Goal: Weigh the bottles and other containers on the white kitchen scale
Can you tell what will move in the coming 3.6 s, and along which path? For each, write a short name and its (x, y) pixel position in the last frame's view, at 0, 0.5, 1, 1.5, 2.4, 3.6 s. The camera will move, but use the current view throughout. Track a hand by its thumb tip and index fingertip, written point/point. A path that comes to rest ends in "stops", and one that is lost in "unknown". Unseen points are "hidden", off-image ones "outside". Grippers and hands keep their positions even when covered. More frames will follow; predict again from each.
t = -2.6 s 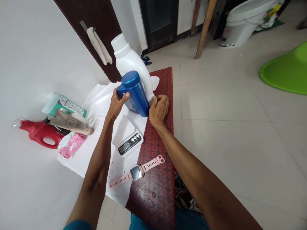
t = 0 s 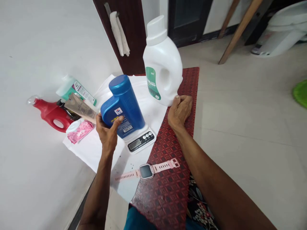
blue plastic bottle: (123, 109) (101, 96) (96, 96) stops
large white detergent jug: (162, 66) (162, 66) (162, 66) (164, 52) (131, 77) hidden
left hand: (121, 115)/(107, 112) (102, 94)/(92, 101) (109, 83)/(84, 86) (184, 68)/(164, 77) (108, 70)/(104, 94) unknown
right hand: (178, 96)/(176, 99) (179, 95)/(176, 98) (179, 93)/(173, 96) (178, 92)/(166, 100) (179, 91)/(165, 102) (179, 94)/(165, 104)

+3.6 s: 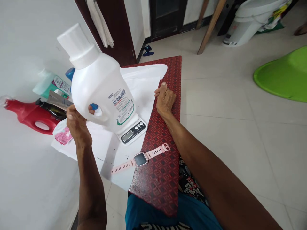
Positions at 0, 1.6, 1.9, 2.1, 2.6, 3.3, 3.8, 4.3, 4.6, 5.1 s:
blue plastic bottle: (71, 74) (71, 74) (71, 74) (71, 74) (83, 88) (88, 82) (112, 99) (110, 105) stops
right hand: (165, 82)/(153, 94) (165, 84)/(154, 97) (164, 84)/(153, 97) (164, 84)/(153, 97) (163, 83)/(152, 96) (162, 81)/(152, 95) (163, 83)/(152, 96) (161, 85)/(153, 98) (154, 88)/(152, 99) (115, 105)/(113, 87)

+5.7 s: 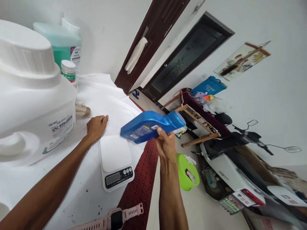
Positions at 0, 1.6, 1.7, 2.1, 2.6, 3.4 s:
blue plastic bottle: (151, 127) (160, 119) stops
beige conditioner tube: (82, 111) hidden hidden (95, 108) (151, 114) (141, 130)
left hand: (107, 117)/(103, 126) (99, 128)/(100, 133) unknown
right hand: (156, 127)/(159, 121) (71, 118)/(71, 104) (69, 116)/(71, 106) (97, 115)/(99, 109) (128, 131)/(128, 124) (112, 153)/(118, 144)

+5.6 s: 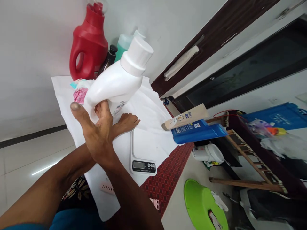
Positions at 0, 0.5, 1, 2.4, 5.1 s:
large white detergent jug: (115, 86) (144, 94) (193, 107) (200, 138) (213, 142)
pink wet wipes pack: (81, 92) (81, 92) (81, 92) (81, 92) (145, 98)

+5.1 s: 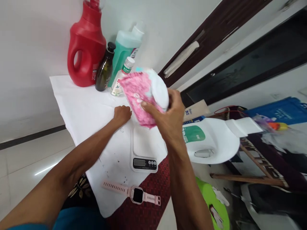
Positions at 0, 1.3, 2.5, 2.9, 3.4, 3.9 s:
pink wet wipes pack: (145, 96) (159, 114) (162, 109) stops
small clear bottle with white cap: (122, 77) (122, 77) (129, 80) (178, 117) (175, 139) (175, 139)
right hand: (141, 102)/(157, 93) (155, 113)/(168, 109) (121, 77)/(130, 78) (164, 118)/(173, 116) (159, 142)/(170, 139) (177, 139)/(184, 130)

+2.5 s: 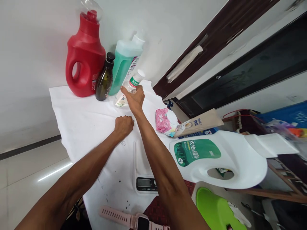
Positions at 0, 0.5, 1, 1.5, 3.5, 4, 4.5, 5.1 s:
small clear bottle with white cap: (130, 89) (186, 133) (184, 158) (185, 161) (188, 130) stops
translucent green detergent bottle: (126, 63) (126, 63) (126, 63) (126, 63) (125, 63) (126, 69) (145, 84) (206, 149)
right hand: (121, 86)/(131, 87) (169, 134)/(181, 130) (165, 162)/(178, 156) (186, 161)/(195, 149) (118, 57)/(124, 66) (127, 57)/(128, 71) (168, 71)/(158, 89) (268, 165)/(235, 182)

